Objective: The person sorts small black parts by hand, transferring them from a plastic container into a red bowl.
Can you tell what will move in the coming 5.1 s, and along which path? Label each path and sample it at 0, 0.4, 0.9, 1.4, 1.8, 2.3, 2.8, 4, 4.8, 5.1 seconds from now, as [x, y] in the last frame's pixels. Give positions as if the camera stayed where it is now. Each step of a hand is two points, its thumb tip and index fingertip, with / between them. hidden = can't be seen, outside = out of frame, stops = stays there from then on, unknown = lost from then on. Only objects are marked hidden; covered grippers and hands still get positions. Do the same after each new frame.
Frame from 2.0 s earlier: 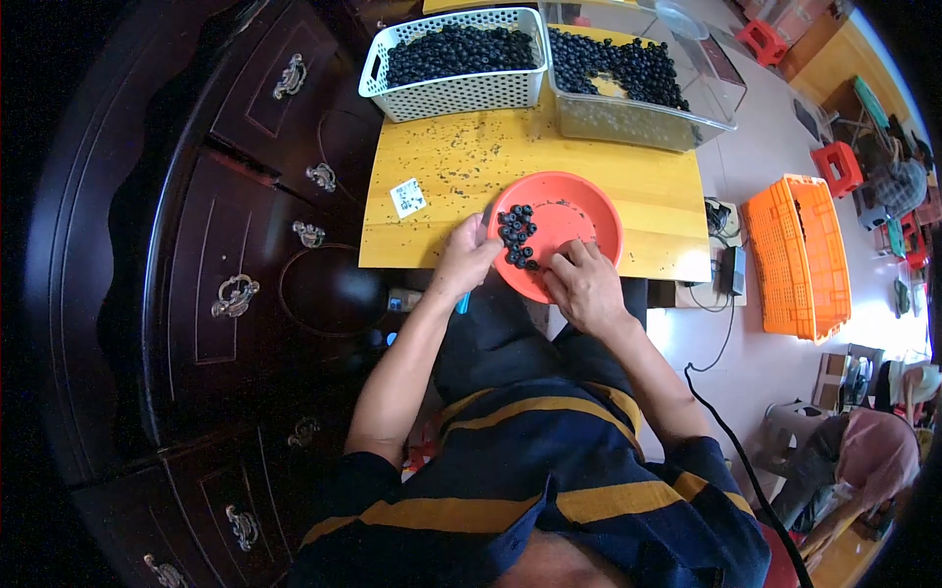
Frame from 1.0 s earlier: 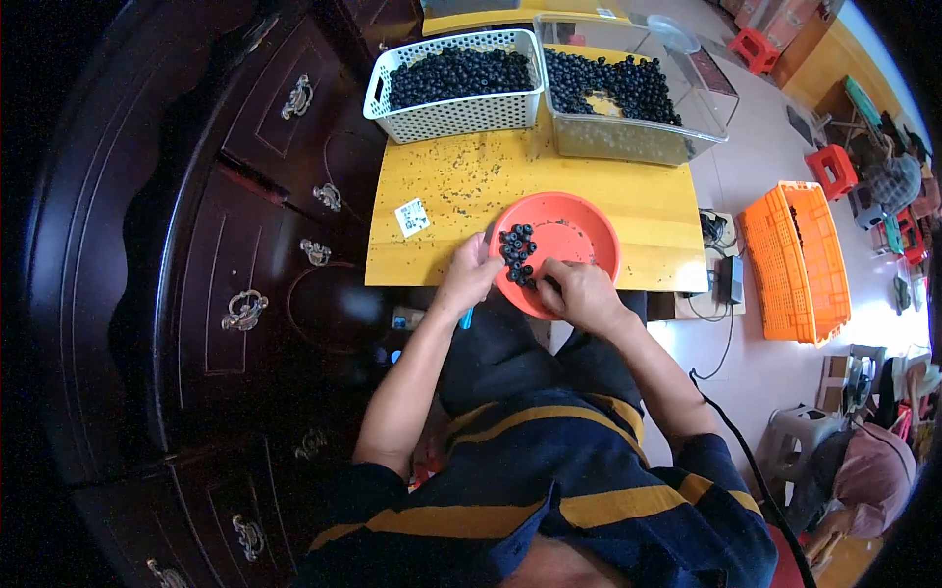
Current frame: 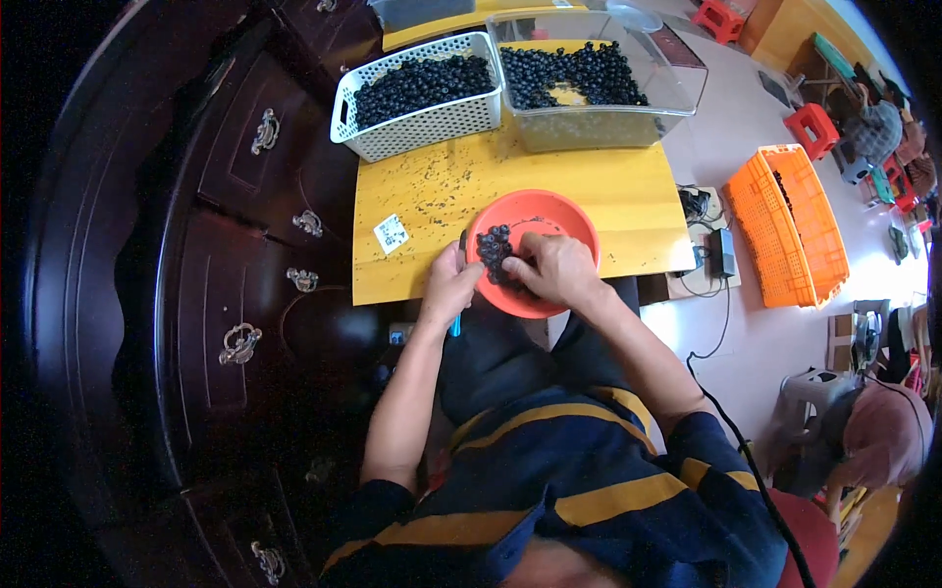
small knife with blue handle: [459, 285] [458, 284] [458, 284] [457, 283] [456, 279] [475, 274] [504, 284] [492, 290] stops
handful of small black beads: [515, 275] [546, 238] [542, 223] [546, 223] [557, 245] [538, 281] [550, 292] [545, 293] hidden hidden
left hand: [481, 265]/[482, 251] [482, 262]/[481, 253] [483, 262]/[481, 246] [480, 264]/[481, 247] [482, 257]/[477, 243] [503, 269]/[495, 251] [533, 283]/[532, 260] [522, 274]/[516, 262] [517, 272]/[512, 264] [519, 271]/[509, 267]
right hand: [511, 261]/[532, 259] [531, 211]/[527, 231] [531, 199]/[521, 211] [545, 192]/[531, 207] [559, 219]/[547, 218] [531, 244]/[512, 270] [535, 260]/[517, 283] [531, 253]/[526, 270] stops

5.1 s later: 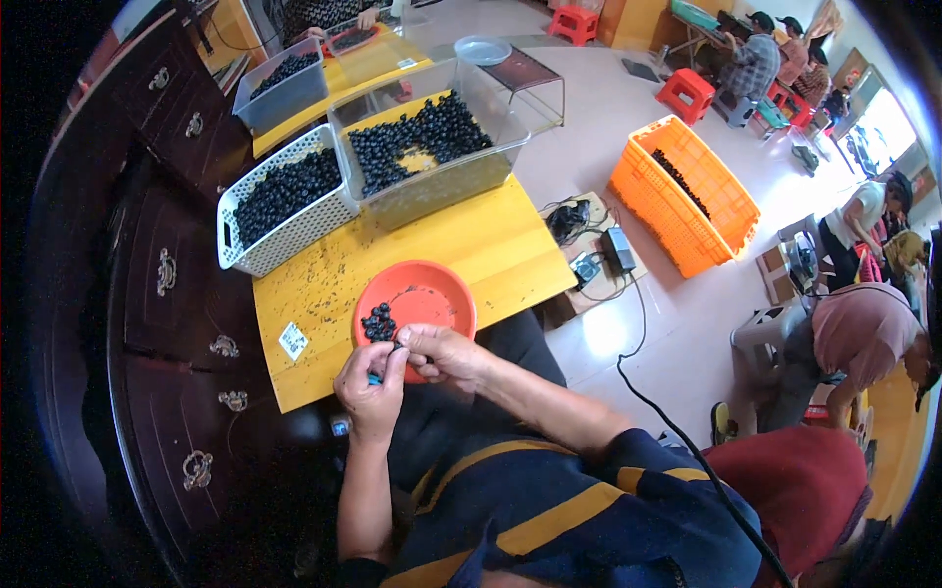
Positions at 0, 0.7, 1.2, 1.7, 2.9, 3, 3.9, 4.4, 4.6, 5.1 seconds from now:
small knife with blue handle: [378, 373] [372, 373] [372, 368] [389, 358] [393, 351] [396, 353] [392, 341] [377, 334] [388, 319] [343, 287]
small black bead: [397, 345] [393, 345] [400, 349] [407, 353] [405, 353] [405, 351] [400, 331] [398, 320] hidden hidden
left hand: [399, 349]/[389, 348] [392, 351]/[383, 352] [399, 354]/[373, 334] [414, 361]/[389, 357] [418, 358]/[384, 356] [420, 359]/[387, 357] [415, 345]/[385, 345] [398, 328]/[388, 313] [392, 321]/[383, 309] [360, 292]/[346, 274]
right hand: [403, 329]/[409, 349] [397, 329]/[397, 348] [399, 336]/[402, 354] [409, 330]/[404, 352] [408, 331]/[407, 347] [406, 330]/[407, 347] [404, 323]/[402, 338] [403, 305]/[401, 325] [405, 308]/[403, 325] [422, 292]/[397, 301]

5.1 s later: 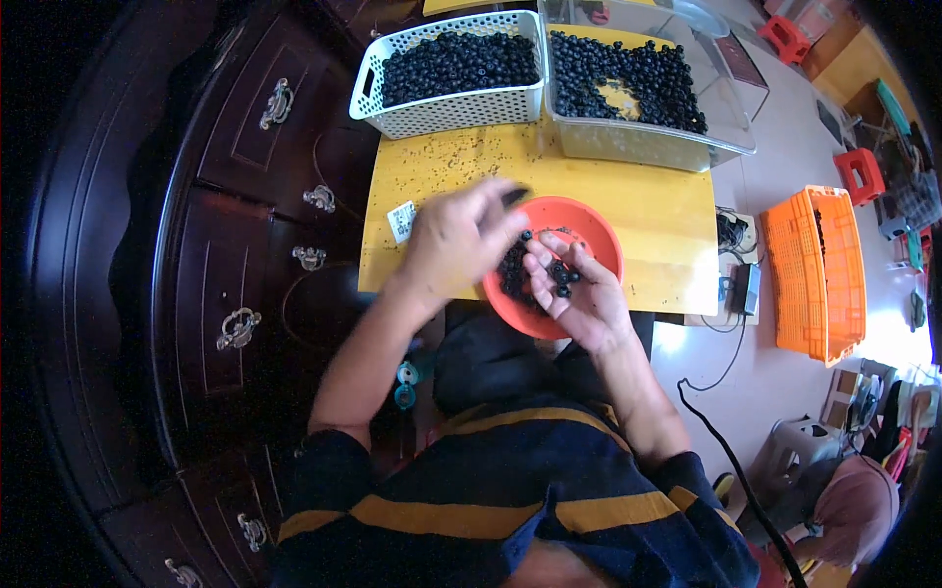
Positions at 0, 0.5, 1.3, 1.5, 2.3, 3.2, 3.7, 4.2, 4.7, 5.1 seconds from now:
small knife with blue handle: [503, 203] [539, 302] [498, 326] [499, 323] [510, 320] [516, 318] [517, 314] [506, 314] [442, 199] [511, 296]
handful of small black beads: [562, 276] [555, 314] hidden hidden hidden hidden hidden hidden [542, 337] [544, 326]
left hand: [522, 219]/[512, 189] [545, 314]/[546, 285] [526, 327]/[522, 304] [525, 331]/[527, 310] [541, 345]/[512, 312] [538, 339]/[503, 315] [535, 337]/[503, 315] [533, 329]/[513, 310] [465, 224]/[439, 214] [520, 316]/[518, 282]
right hand: [579, 244]/[547, 239] [567, 270]/[530, 257] [549, 306]/[536, 318] [551, 309]/[541, 325] [553, 309]/[531, 316] [545, 311]/[533, 317] [542, 310]/[535, 315] [542, 305]/[536, 313] [554, 299]/[525, 296] [567, 288]/[529, 283]

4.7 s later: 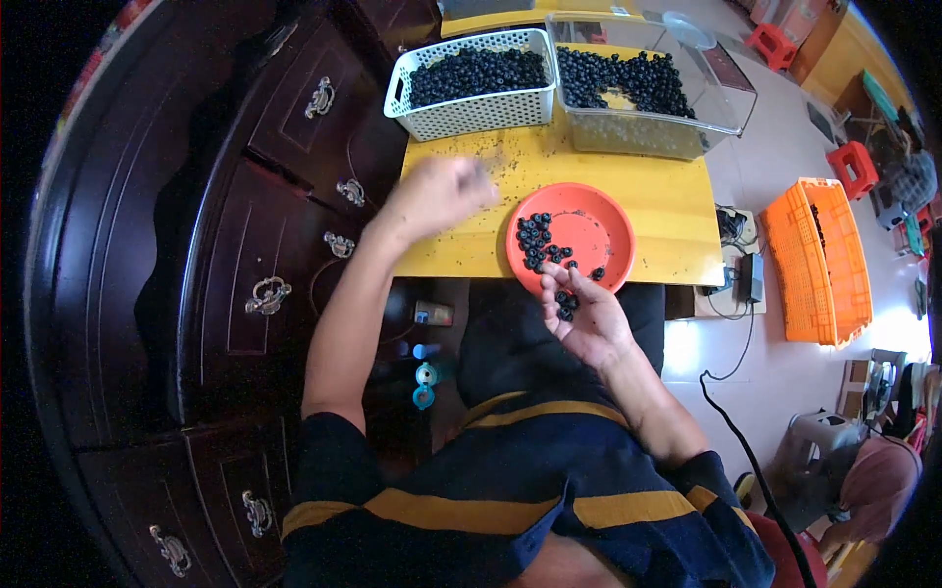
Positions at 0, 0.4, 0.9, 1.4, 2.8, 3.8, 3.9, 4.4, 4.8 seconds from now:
small knife with blue handle: [474, 173] [537, 258] [553, 296] [521, 288] [536, 296] [481, 165] [445, 75] [564, 289] [568, 293]
left hand: [495, 195]/[470, 189] [547, 274]/[543, 246] [553, 302]/[547, 283] [546, 288]/[537, 277] [550, 308]/[520, 293] [494, 196]/[470, 189] [483, 99]/[449, 92] [569, 303]/[564, 277] [566, 302]/[557, 283]
right hand: [575, 267]/[548, 266] [586, 256]/[552, 253] [563, 269]/[534, 259] [552, 280]/[540, 282] [551, 277]/[546, 288] [565, 270]/[543, 279] [579, 262]/[552, 268] [580, 256]/[547, 254] [574, 267]/[545, 266]

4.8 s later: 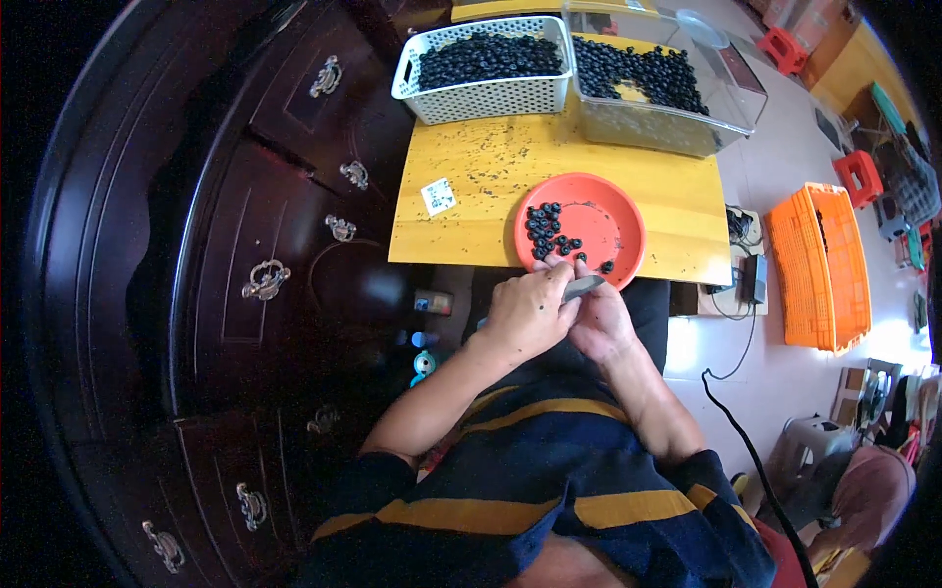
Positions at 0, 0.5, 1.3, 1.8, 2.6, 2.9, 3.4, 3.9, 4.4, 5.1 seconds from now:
small knife with blue handle: [575, 288] [561, 272] [516, 292] [525, 291] [527, 288] [561, 275] [571, 284] [570, 285] [547, 285] [516, 154]
small black bead: hidden hidden [546, 280] hidden hidden [580, 291] [579, 296] [576, 288] [574, 279] hidden
left hand: [573, 296]/[564, 278] [567, 280]/[556, 265] [549, 288]/[548, 272] [558, 279]/[557, 270] [565, 292]/[542, 285] [585, 306]/[554, 275] [591, 312]/[558, 280] [585, 302]/[548, 287] [576, 294]/[566, 269] [534, 179]/[516, 169]
right hand: [582, 262]/[552, 259] [575, 268]/[559, 273] [567, 264]/[538, 281] [566, 268]/[559, 281] [581, 275]/[572, 287] [594, 277]/[574, 285] [592, 284]/[575, 287] [589, 280]/[581, 283] [588, 268]/[575, 280] [620, 242]/[590, 239]

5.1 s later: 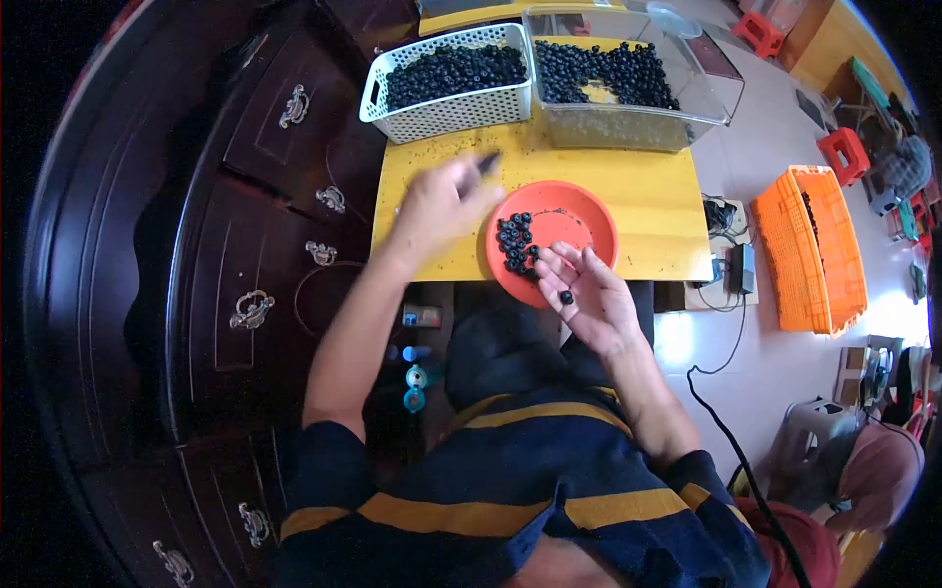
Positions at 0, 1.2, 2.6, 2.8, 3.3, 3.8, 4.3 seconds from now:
small knife with blue handle: [478, 169] [515, 302] [527, 300] [529, 299] [533, 301] stops
small black bead: [565, 297] hidden [536, 309] [538, 307] stops
left hand: [497, 192]/[480, 184] [542, 302]/[538, 277] [553, 324]/[515, 297] [556, 324]/[517, 296] [557, 326]/[514, 298] [562, 338]/[517, 299] [559, 328]/[516, 304]
right hand: [591, 247]/[560, 246] [548, 282]/[536, 290] [552, 294]/[538, 310] [555, 289]/[537, 307] [554, 295]/[536, 311] [554, 302]/[538, 311] [559, 300]/[552, 309]

